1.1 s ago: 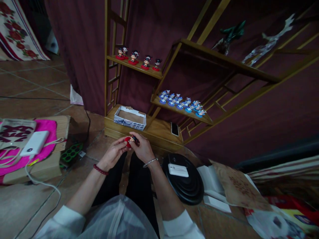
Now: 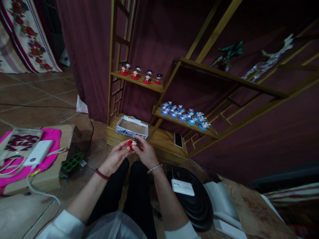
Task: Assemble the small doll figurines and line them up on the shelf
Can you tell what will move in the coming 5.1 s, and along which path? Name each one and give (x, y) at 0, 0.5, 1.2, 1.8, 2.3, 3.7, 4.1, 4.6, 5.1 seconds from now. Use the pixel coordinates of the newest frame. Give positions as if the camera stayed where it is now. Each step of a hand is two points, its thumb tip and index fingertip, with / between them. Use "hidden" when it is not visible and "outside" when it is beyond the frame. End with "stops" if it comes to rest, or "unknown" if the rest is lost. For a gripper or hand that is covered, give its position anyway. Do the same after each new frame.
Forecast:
small red doll figurine with black hat: (132, 144) (135, 138) (138, 129) (139, 124) (140, 119) (155, 88) (157, 83) (159, 82) (159, 80)
left hand: (131, 147)/(133, 141) (134, 140)/(135, 134) (136, 133)/(136, 127) (137, 128)/(138, 124) (139, 122)/(137, 118) (148, 98)/(151, 87) (150, 96)/(153, 82) (150, 96)/(155, 83) (149, 96)/(156, 83)
right hand: (134, 147)/(134, 136) (137, 140)/(135, 132) (136, 135)/(137, 125) (138, 130)/(138, 121) (138, 124)/(140, 115) (152, 92)/(155, 83) (155, 87)/(158, 77) (157, 86)/(162, 75) (158, 85)/(163, 75)

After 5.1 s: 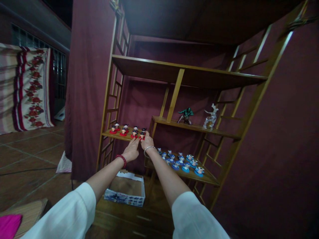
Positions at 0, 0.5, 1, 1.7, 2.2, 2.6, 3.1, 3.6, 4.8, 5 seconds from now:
left hand: (136, 152)/(140, 139) (135, 153)/(140, 140) (136, 151)/(140, 140) (139, 145)/(142, 140) (140, 145)/(143, 140) (141, 145)/(144, 140) (138, 149)/(141, 140) (127, 145)/(128, 137) (128, 137)/(126, 134) (128, 137)/(126, 134)
right hand: (143, 140)/(145, 132) (142, 140)/(144, 133) (143, 148)/(143, 139) (142, 148)/(143, 141) (143, 146)/(143, 142) (143, 147)/(143, 141) (143, 149)/(143, 140) (144, 153)/(143, 140) stops

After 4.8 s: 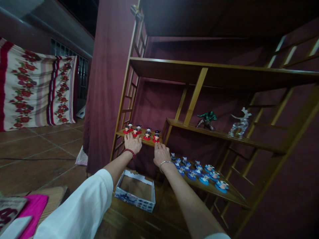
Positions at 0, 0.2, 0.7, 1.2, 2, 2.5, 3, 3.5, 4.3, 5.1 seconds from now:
left hand: (141, 138)/(139, 135) (141, 138)/(139, 135) (137, 144)/(137, 136) (134, 150)/(137, 137) (133, 152)/(137, 137) (133, 152)/(137, 137) (132, 151)/(137, 137) (133, 153)/(137, 137) stops
right hand: (157, 156)/(156, 143) (157, 156)/(156, 143) (158, 155)/(156, 143) (148, 148)/(149, 139) (144, 144)/(147, 137) (144, 144)/(145, 137) unknown

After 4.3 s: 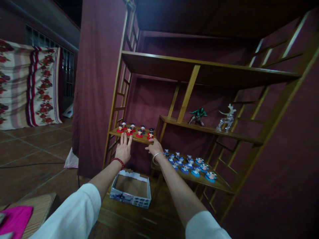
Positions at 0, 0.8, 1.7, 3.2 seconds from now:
right hand: (150, 147)/(149, 141) (151, 146)/(149, 141) (147, 147)/(146, 136) (147, 157)/(147, 142)

